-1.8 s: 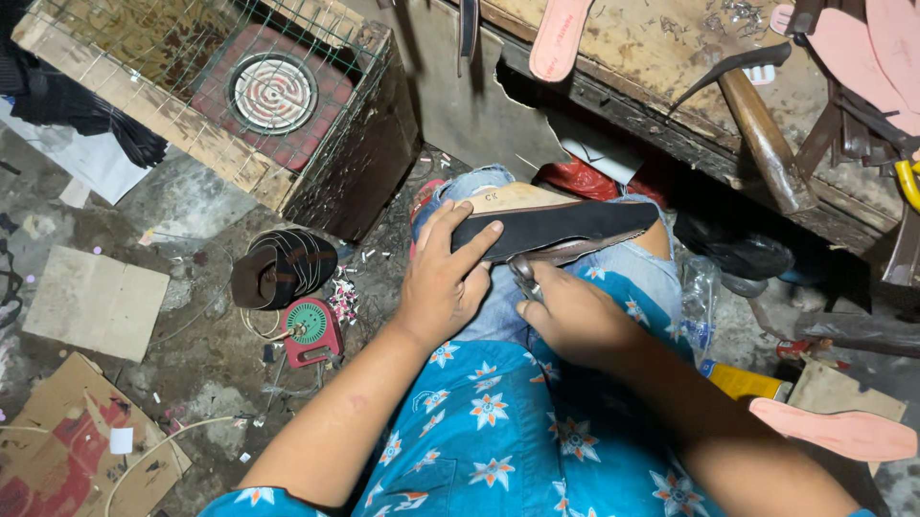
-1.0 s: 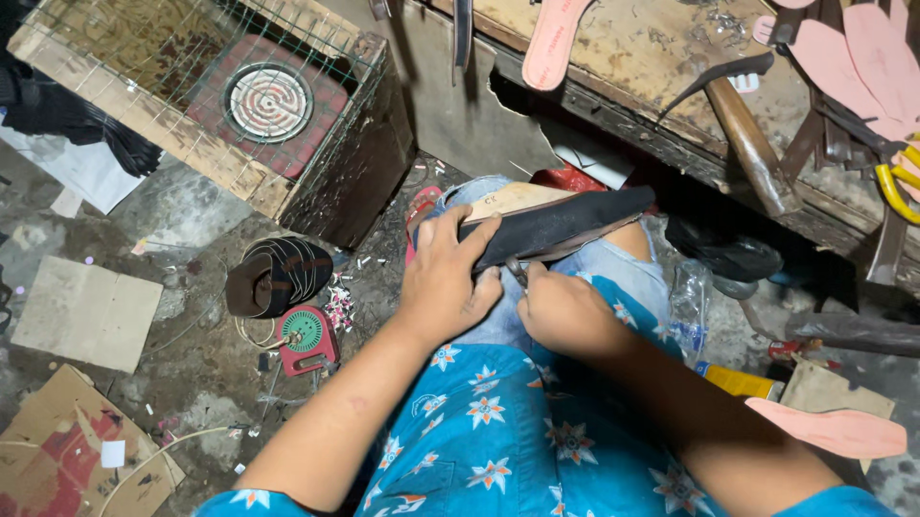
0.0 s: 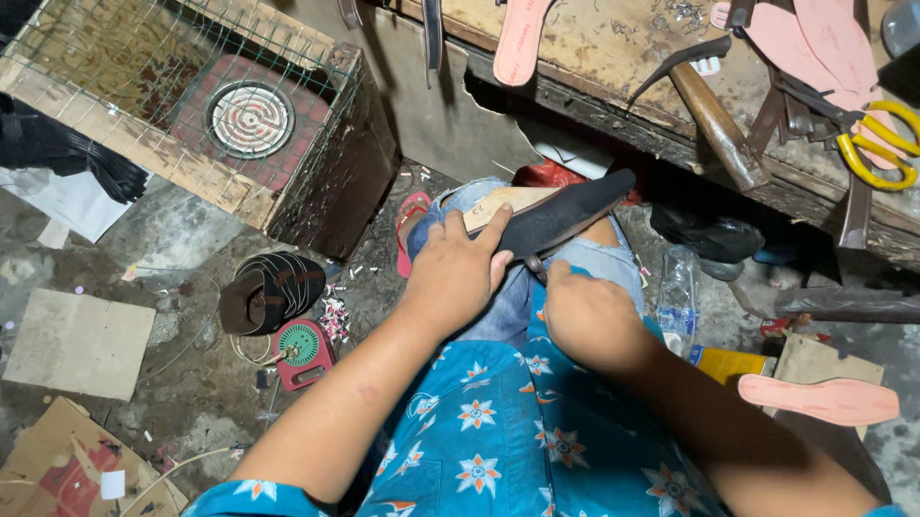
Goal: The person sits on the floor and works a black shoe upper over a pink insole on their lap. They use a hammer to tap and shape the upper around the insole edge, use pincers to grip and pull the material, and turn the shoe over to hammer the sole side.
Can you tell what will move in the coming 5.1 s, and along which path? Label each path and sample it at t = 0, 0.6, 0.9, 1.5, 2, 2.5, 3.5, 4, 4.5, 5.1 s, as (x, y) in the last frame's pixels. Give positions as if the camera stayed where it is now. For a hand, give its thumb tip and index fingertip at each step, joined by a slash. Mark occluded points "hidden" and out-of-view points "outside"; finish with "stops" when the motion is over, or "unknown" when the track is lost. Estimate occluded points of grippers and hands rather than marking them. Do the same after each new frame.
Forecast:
black shoe on wooden last: (538, 221) (541, 212) (540, 216) (544, 211) (550, 209) (555, 219) (555, 206) (559, 216) (558, 204) (561, 207)
metal pincers: (538, 270) (541, 256) (547, 258) (549, 249) (548, 250) (562, 259) (563, 245) (577, 254) (578, 234) (582, 239)
left hand: (505, 259)/(503, 207) (519, 252)/(510, 195) (521, 258)/(511, 201) (527, 247)/(514, 190) (533, 239)/(522, 181) (532, 250)/(523, 193) (549, 234)/(530, 181) stops
right hand: (553, 298)/(564, 285) (561, 276)/(566, 262) (569, 286)/(575, 274) (566, 278)/(571, 259) (568, 280)/(575, 265) (579, 285)/(588, 274) (582, 270)/(590, 259) (596, 279)/(602, 269) (599, 256)/(602, 232) (595, 252)/(599, 235)

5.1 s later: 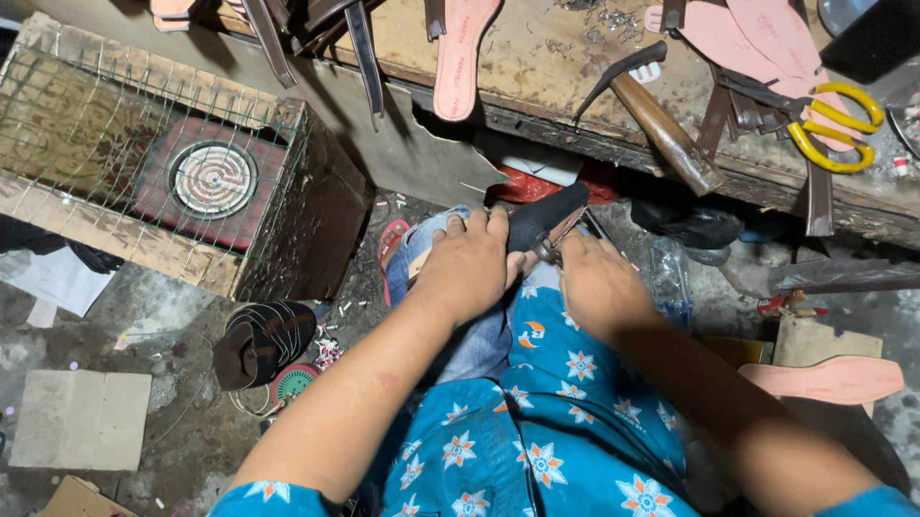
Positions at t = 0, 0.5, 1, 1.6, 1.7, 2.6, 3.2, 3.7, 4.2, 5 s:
black shoe on wooden last: (523, 227) (524, 226) (533, 224) (533, 224) (532, 221) (534, 219) (533, 222) (540, 226) (530, 221) (523, 262)
metal pincers: (551, 254) (542, 259) (549, 259) (553, 254) (551, 250) (558, 247) (566, 258) (575, 261) (571, 322) (584, 339)
wooden-handled hammer: (654, 118) (654, 118) (654, 118) (654, 118) (654, 118) (654, 118) (654, 118) (654, 118) (654, 118) (643, 203)
left hand: (517, 261)/(495, 209) (522, 263)/(490, 210) (530, 254)/(517, 203) (531, 254)/(511, 202) (532, 254)/(514, 200) (537, 243)/(514, 212) (540, 244)/(518, 217) (544, 250)/(521, 218) (548, 237)/(512, 218) (523, 284)/(537, 238)
right hand: (565, 267)/(567, 249) (572, 276)/(575, 257) (580, 278)/(577, 256) (565, 266)/(571, 244) (570, 269)/(572, 245) (566, 272)/(573, 239) (563, 286)/(565, 278) (563, 287)/(560, 288) (579, 358)/(577, 312) (646, 246)/(640, 235)

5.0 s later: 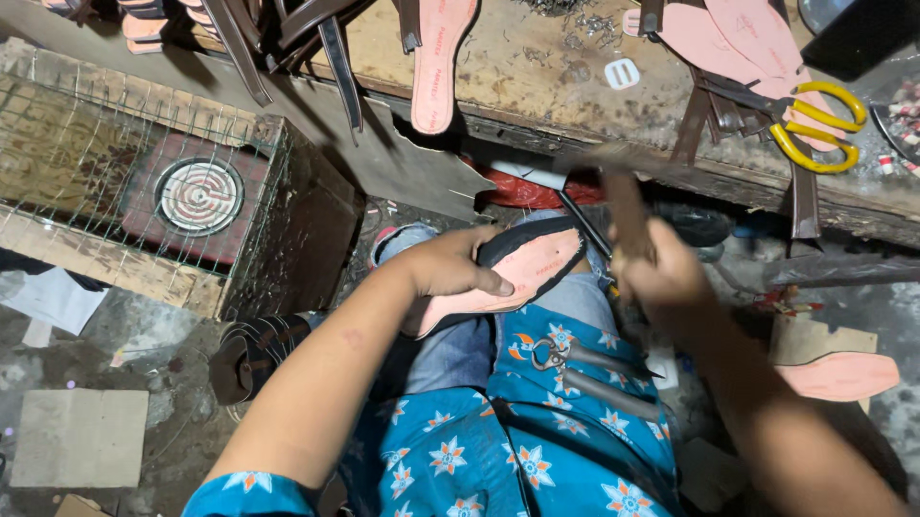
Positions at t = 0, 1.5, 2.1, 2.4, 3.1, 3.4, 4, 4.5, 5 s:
black shoe on wooden last: (510, 273) (494, 263) (491, 261) (493, 257) (493, 279) (544, 300) (592, 354) (559, 321) (540, 250)
wooden-handled hammer: (627, 213) (603, 306) (531, 283) (516, 284) (642, 92) (650, 105) stops
left hand: (510, 296)/(524, 248) (439, 308)/(444, 269) (442, 298)/(449, 263) (444, 295)/(450, 262) (446, 340)/(438, 285) (510, 387)/(517, 368) (576, 440)/(594, 422) (540, 368)/(532, 325) (522, 300)/(508, 241)
right hand: (633, 255)/(627, 243) (558, 313)/(569, 303) (535, 308)/(556, 288) (523, 312)/(538, 289) (615, 163)/(639, 145) (611, 205)/(562, 252) (634, 245)/(583, 264) (599, 243)/(536, 235) (637, 199)/(582, 199)

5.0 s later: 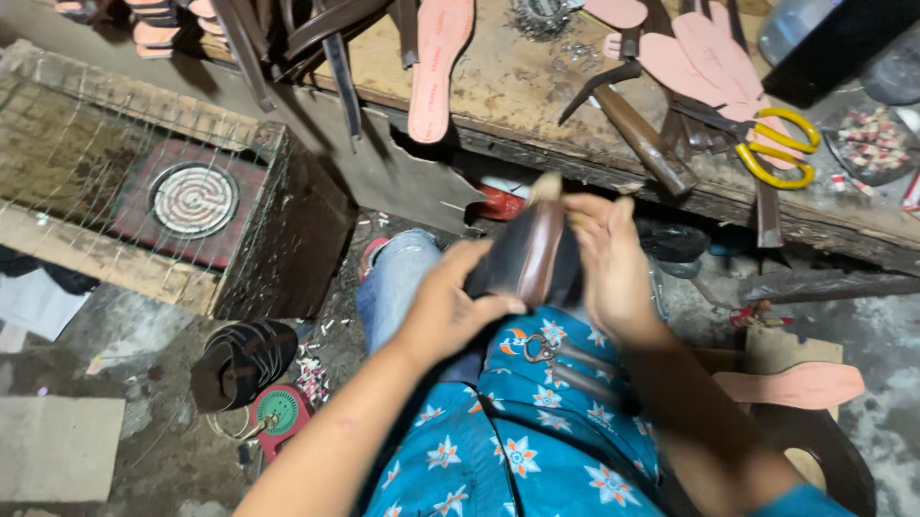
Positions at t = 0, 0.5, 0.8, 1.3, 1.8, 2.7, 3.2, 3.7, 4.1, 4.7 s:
black shoe on wooden last: (532, 256) (472, 247) (472, 248) (476, 248) (459, 248) (462, 253) (456, 257) (462, 252) stops
metal pincers: (578, 366) (570, 360) (515, 335) (485, 309) (473, 308) (473, 302) (460, 311) (467, 308) (471, 308) (477, 293)
left hand: (514, 303)/(501, 246) (441, 282)/(431, 245) (446, 274)/(431, 251) (449, 280)/(435, 258) (430, 303)/(438, 250) (444, 310)/(450, 254) (440, 316)/(444, 258) (438, 298)/(446, 260) (445, 307)/(449, 265) (443, 289)/(445, 252)
right hand: (622, 209)/(571, 210) (572, 385)/(572, 344) (511, 339)/(496, 332) (477, 328)/(478, 323) (473, 338)/(465, 304) (494, 323)/(485, 284) (461, 321)/(463, 299) (488, 335)/(485, 312) (493, 333)/(485, 310) (499, 316)/(493, 298)

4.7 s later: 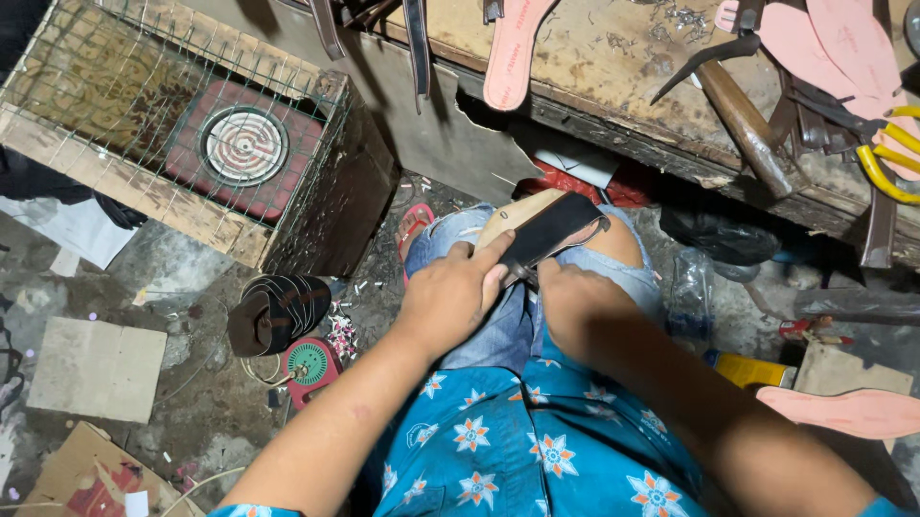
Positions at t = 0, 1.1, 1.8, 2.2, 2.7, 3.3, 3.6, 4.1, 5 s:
metal pincers: (530, 279) (529, 281) (583, 362) stops
wooden-handled hammer: (735, 112) (735, 112) (729, 99) (728, 113) (643, 275) (613, 265) (554, 274) (610, 280) (526, 247)
left hand: (502, 273)/(507, 233) (519, 264)/(518, 228) (544, 234)/(533, 216) (554, 227)/(530, 220) (548, 264)/(522, 227) (507, 277)/(470, 244) (511, 276)/(476, 239) (509, 276)/(478, 238) (504, 275)/(466, 238)
right hand: (555, 307)/(550, 287) (550, 307)/(549, 294) (689, 151)/(741, 101) (708, 130)/(742, 106) (631, 289)/(620, 290) (601, 292)/(589, 263) (549, 302)/(549, 270) (555, 303)/(560, 280) (548, 280)/(535, 234)

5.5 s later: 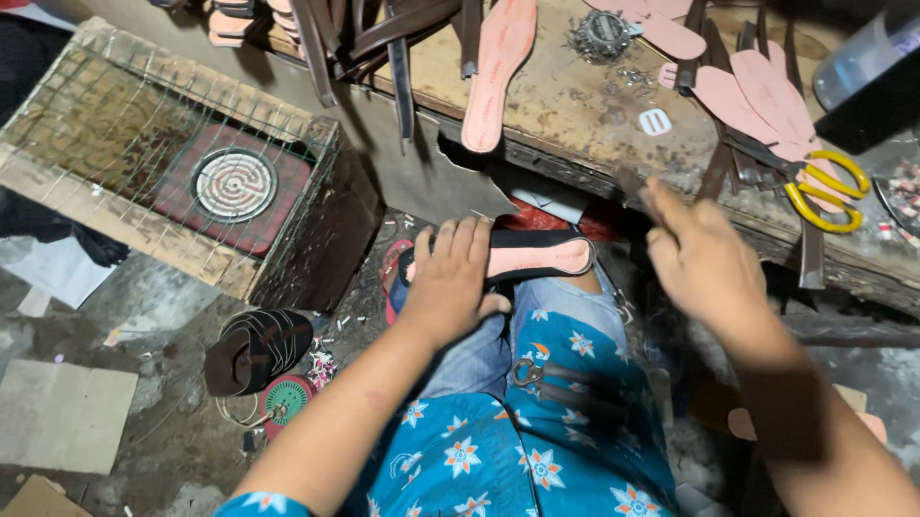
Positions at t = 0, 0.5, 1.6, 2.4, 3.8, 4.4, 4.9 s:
black shoe on wooden last: (500, 257) (470, 266) (478, 316) (468, 307) (478, 292) (474, 273) (452, 281)
wooden-handled hammer: (647, 201) (657, 142) (664, 157) (664, 157) (609, 270) (643, 140) (652, 157)
left hand: (502, 301)/(487, 221) (439, 266)/(490, 251) (461, 321)/(492, 301) (461, 300)/(471, 271) (390, 252)/(417, 252) (366, 205)/(395, 236) (376, 209)/(401, 241)
right hand: (652, 239)/(650, 193) (622, 201)/(626, 184) (488, 310)/(506, 235) (480, 299)/(484, 246) (535, 317)/(533, 313) (640, 164)/(657, 126) (513, 349)/(495, 268)

